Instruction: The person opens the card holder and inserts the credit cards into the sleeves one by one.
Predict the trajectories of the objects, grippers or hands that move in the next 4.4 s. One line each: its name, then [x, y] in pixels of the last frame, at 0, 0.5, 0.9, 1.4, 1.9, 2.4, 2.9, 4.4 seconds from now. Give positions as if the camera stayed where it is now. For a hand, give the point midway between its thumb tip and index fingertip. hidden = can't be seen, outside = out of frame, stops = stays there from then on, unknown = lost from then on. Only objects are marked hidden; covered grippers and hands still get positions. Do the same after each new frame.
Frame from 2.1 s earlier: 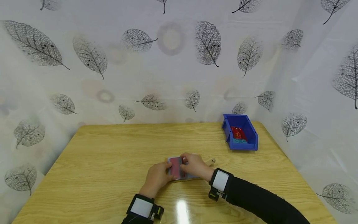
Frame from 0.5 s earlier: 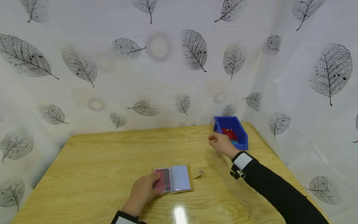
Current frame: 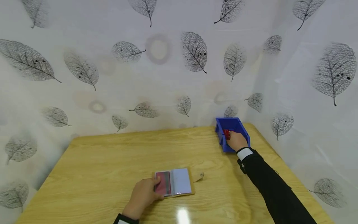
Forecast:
red card with magnetic stripe: hidden hidden hidden [227, 124] [182, 141] [172, 155] [167, 174] [181, 177]
left hand: [162, 189] [162, 189] [162, 190] [162, 185] [168, 156] [163, 154] [160, 171] [175, 176]
right hand: [229, 137] [229, 139] [227, 137] [233, 123] [190, 147] [176, 161] [181, 170] [185, 179]

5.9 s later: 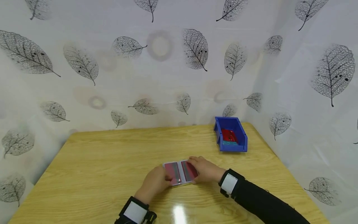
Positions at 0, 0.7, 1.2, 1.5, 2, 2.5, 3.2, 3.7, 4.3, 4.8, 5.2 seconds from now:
red card with magnetic stripe: [190, 170] [188, 170] [179, 169] [172, 172] [172, 173] stops
left hand: [171, 184] [171, 180] [169, 178] [168, 173] [173, 179] stops
right hand: [189, 172] [186, 167] [179, 164] [176, 173] [178, 178] [192, 162] [226, 130] [225, 138] [225, 141] [226, 143] [227, 144]

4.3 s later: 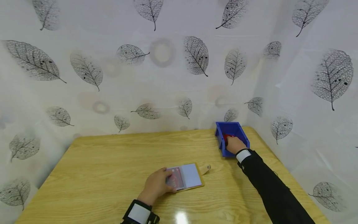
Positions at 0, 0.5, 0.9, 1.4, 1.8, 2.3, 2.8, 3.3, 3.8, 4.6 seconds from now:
red VIP card: hidden hidden hidden hidden [226, 141] [220, 130] [191, 165] [188, 174] stops
right hand: [227, 145] [228, 147] [228, 148] [227, 149] [229, 143] [221, 128] [191, 156] [188, 165] [187, 167] [187, 169]

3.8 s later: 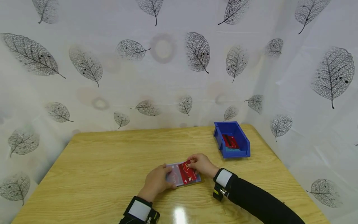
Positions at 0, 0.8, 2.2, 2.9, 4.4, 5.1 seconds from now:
red VIP card: [187, 172] [188, 173] [178, 174] [178, 174] [173, 174] [172, 175]
right hand: [187, 164] [187, 166] [179, 166] [179, 166] [175, 170] [203, 148]

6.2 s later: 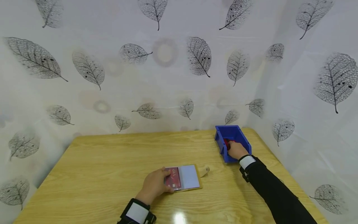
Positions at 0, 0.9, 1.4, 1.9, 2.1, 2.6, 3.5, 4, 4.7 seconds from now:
red VIP card: hidden hidden hidden [230, 143] [227, 136] [189, 169] [174, 172] [174, 176] [177, 177]
left hand: [171, 182] [171, 182] [171, 182] [171, 182] [171, 181] [178, 162] [168, 163] [168, 168] [171, 170]
right hand: [228, 149] [229, 151] [230, 151] [235, 144] [230, 136] [191, 161] [189, 172] [190, 179] [190, 179]

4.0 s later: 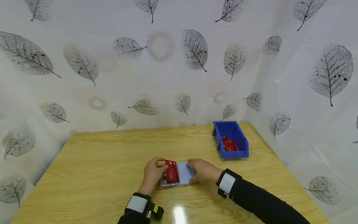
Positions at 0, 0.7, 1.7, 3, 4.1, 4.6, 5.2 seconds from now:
red VIP card: [169, 177] [169, 177] [169, 177] [169, 177] [172, 173] [175, 172] hidden
red VIP card: [171, 172] [175, 172] [178, 174] [189, 172] [188, 172] [183, 166] [175, 174]
left hand: [166, 164] [169, 166] [172, 169] [186, 170] [169, 175] [173, 178] [173, 177]
right hand: [187, 174] [188, 174] [188, 174] [187, 174] [186, 172] [182, 163] [176, 175]

